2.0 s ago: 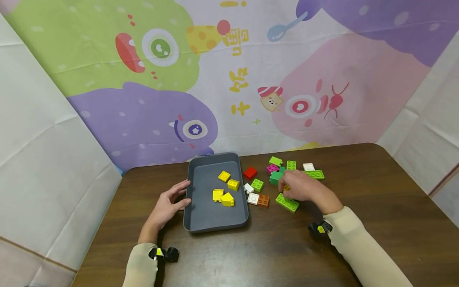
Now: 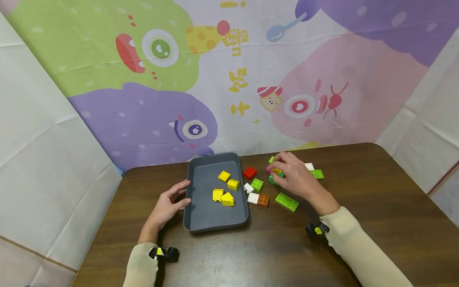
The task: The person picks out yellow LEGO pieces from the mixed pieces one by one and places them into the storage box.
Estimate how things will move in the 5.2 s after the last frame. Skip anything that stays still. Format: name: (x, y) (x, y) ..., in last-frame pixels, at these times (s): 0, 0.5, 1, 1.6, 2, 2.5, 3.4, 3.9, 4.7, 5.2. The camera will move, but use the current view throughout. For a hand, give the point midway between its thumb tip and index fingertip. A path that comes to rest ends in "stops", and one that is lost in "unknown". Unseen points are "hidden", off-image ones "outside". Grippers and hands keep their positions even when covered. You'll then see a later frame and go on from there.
small yellow LEGO brick: (277, 171) (274, 168) (270, 164) (262, 161) (259, 162) (253, 164) (240, 167) (230, 168) (216, 165) (211, 163)
right hand: (265, 172) (262, 169) (259, 165) (251, 163) (248, 165) (243, 167) (231, 169) (221, 172) (209, 168) (204, 167)

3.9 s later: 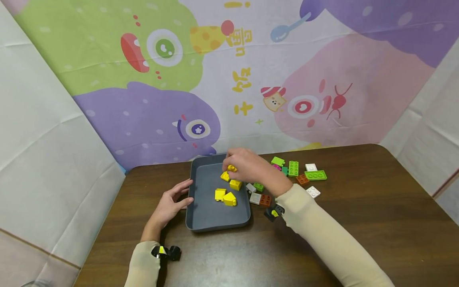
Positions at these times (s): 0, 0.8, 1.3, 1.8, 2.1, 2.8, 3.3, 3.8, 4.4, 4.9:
small yellow LEGO brick: (232, 168) (219, 164) (213, 162) (210, 170) (211, 174) (215, 183) (218, 182) (218, 184) (218, 185) hidden
right hand: (224, 172) (212, 168) (206, 166) (205, 175) (205, 179) (210, 187) (213, 187) stops

